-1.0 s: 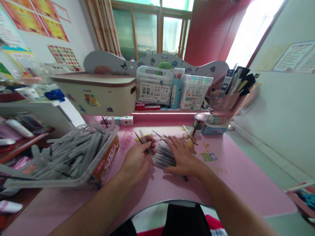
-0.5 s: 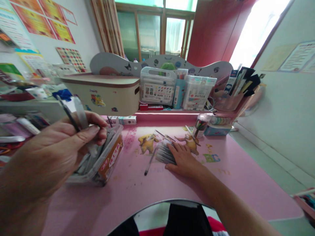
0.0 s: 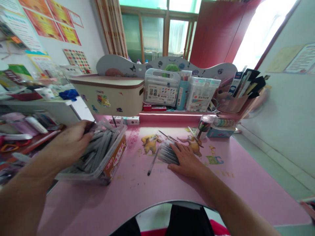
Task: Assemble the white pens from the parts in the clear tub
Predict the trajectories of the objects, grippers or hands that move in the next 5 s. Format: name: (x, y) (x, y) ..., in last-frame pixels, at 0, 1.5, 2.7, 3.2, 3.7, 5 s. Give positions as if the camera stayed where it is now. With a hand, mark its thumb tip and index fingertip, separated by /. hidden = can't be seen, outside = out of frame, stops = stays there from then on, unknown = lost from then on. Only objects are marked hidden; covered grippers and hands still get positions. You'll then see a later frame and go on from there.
white gel pen: (154, 161) (154, 161) (159, 148) (159, 145) (165, 166) (165, 151)
left hand: (92, 131)/(95, 128) (139, 169)/(151, 164) unknown
right hand: (169, 167)/(170, 145) (170, 163)/(171, 145) (171, 152)/(169, 153) (173, 148)/(175, 160) (177, 145)/(174, 139) (172, 154)/(168, 150)

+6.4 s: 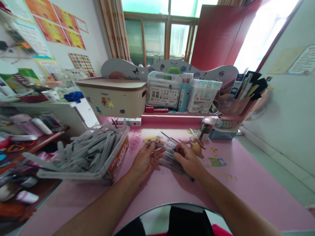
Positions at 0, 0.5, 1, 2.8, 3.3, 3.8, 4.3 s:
white gel pen: (161, 147) (162, 146) (162, 146) (154, 147) (160, 165) (160, 166) (151, 145)
left hand: (155, 144)/(157, 143) (156, 144)/(158, 143) (157, 144)/(158, 143) (161, 146)/(161, 143) (163, 155)/(167, 151) (162, 154)/(165, 150) (160, 144)/(160, 146)
right hand: (173, 152)/(174, 154) (175, 148)/(175, 155) (174, 149)/(176, 154) (182, 145)/(184, 153) (176, 156)/(173, 154) (172, 155)/(167, 143) (180, 148)/(177, 143)

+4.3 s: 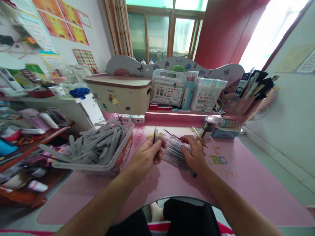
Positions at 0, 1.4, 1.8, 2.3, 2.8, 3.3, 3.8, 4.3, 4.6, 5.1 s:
white gel pen: (156, 141) (104, 129) hidden hidden hidden hidden hidden hidden hidden hidden
white gel pen: hidden hidden hidden hidden (174, 153) (171, 135) (168, 146) (168, 147) (168, 146) (172, 150)
left hand: (165, 140)/(165, 143) (109, 132)/(102, 118) (110, 136)/(108, 130) (123, 144)/(125, 134) (168, 157)/(175, 153) (178, 146)/(179, 143) (176, 150)/(175, 150) (175, 148)/(175, 152) (175, 148)/(174, 151) (175, 153)/(178, 153)
right hand: (183, 145)/(180, 140) (183, 148)/(178, 146) (183, 147)/(179, 145) (174, 164)/(177, 166) (177, 158)/(178, 160) (178, 151)/(176, 144) (173, 156)/(170, 157) (173, 153)/(170, 159) (172, 153)/(168, 157) (184, 140)/(183, 148)

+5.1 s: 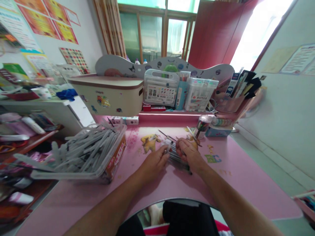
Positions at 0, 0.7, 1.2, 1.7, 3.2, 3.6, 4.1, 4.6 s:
white gel pen: (166, 151) (168, 156) (161, 163) (161, 162) (161, 163) (162, 162) (163, 160) (162, 158)
left hand: (169, 154)/(172, 154) (171, 157)/(171, 165) (170, 156)/(172, 161) (169, 155)/(174, 160) (168, 156)/(174, 161) (168, 155)/(173, 159) (167, 156)/(171, 159) (168, 161)/(166, 157)
right hand: (177, 141)/(177, 149) (174, 146)/(176, 150) (174, 145)/(176, 153) (175, 147)/(175, 152) (174, 145)/(178, 153) (178, 147)/(177, 147) (178, 140)/(181, 145) (194, 133)/(198, 134)

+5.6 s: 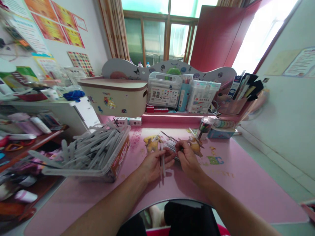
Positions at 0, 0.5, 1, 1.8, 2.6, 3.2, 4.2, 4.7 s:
white gel pen: (163, 162) (164, 165) (157, 156) (66, 115) hidden hidden hidden hidden
left hand: (165, 151)/(167, 149) (165, 150)/(167, 148) (157, 143)/(159, 143) (86, 118)/(81, 112) unknown
right hand: (180, 153)/(177, 150) (170, 156)/(161, 148) (179, 149)/(177, 148) (175, 163)/(175, 164) (175, 161)/(174, 162) (173, 156)/(172, 153) (176, 154)/(174, 145) (175, 160)/(167, 159)

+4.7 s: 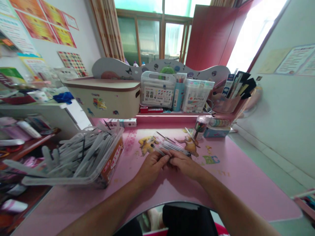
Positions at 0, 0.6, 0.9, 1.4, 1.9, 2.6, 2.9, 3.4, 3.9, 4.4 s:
white gel pen: (163, 151) (163, 151) (163, 152) (159, 160) (157, 170) (156, 169) (156, 169) (156, 169) stops
left hand: (170, 156)/(170, 160) (166, 151)/(164, 160) (166, 151)/(164, 159) (164, 153)/(164, 162) (168, 164)/(170, 170) (167, 162)/(169, 169) (166, 162)/(170, 168) (166, 162)/(171, 168) (165, 159)/(167, 163) (165, 159)/(166, 162)
right hand: (169, 162)/(161, 161) (163, 156)/(162, 165) (163, 156)/(163, 165) (172, 145)/(174, 151) (168, 150)/(175, 161) (168, 153)/(174, 159) (168, 152)/(174, 160) (169, 151)/(173, 157) (175, 150)/(176, 148) (170, 153)/(174, 154)

